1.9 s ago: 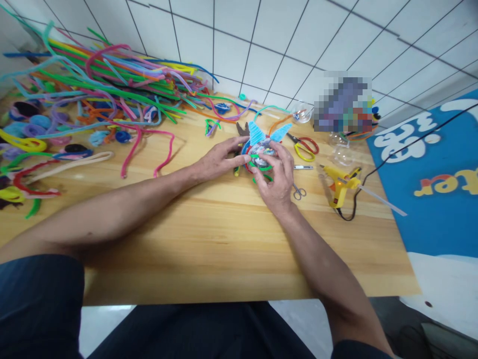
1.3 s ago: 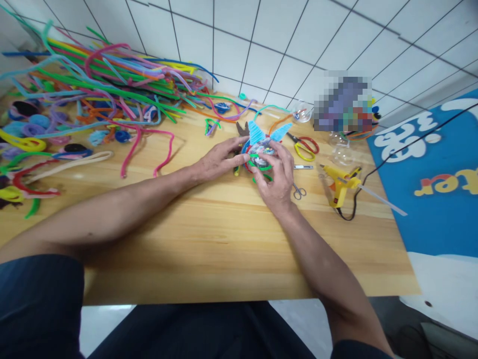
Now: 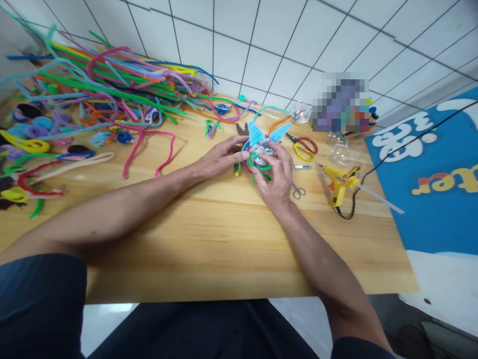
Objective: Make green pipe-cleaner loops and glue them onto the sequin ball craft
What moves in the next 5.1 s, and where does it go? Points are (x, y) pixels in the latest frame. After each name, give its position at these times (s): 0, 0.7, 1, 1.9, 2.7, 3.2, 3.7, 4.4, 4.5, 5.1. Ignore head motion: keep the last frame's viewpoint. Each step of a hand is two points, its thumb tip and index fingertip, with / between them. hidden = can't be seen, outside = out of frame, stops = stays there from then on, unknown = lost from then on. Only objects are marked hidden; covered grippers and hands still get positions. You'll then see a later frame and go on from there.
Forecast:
left hand: (249, 157)/(256, 142) (252, 157)/(255, 143) (251, 157)/(255, 143) (246, 157)/(253, 138) (246, 156)/(254, 136) (248, 152)/(254, 139) (250, 169)/(248, 138) (254, 172)/(252, 149) (254, 172)/(253, 149) (252, 173)/(250, 146)

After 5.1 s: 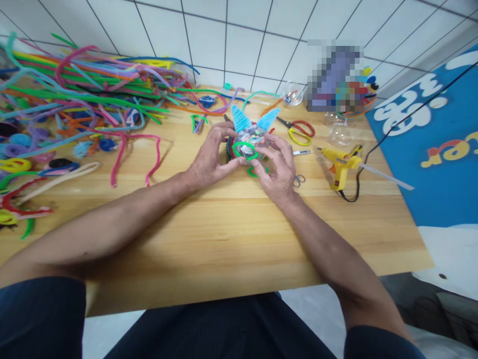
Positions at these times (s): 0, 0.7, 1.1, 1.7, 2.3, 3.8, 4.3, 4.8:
yellow hot glue gun: (342, 164) (342, 164) (342, 164) (343, 164) (358, 148) (285, 179) stops
left hand: (245, 166)/(239, 137) (248, 166)/(235, 119) (250, 169)/(238, 125) unknown
right hand: (253, 161)/(252, 148) (254, 159)/(257, 147) (284, 141)/(288, 138) (339, 176)/(352, 172) (332, 161)/(334, 157) (282, 184)/(275, 172) (285, 183)/(277, 169) (286, 179)/(278, 166)

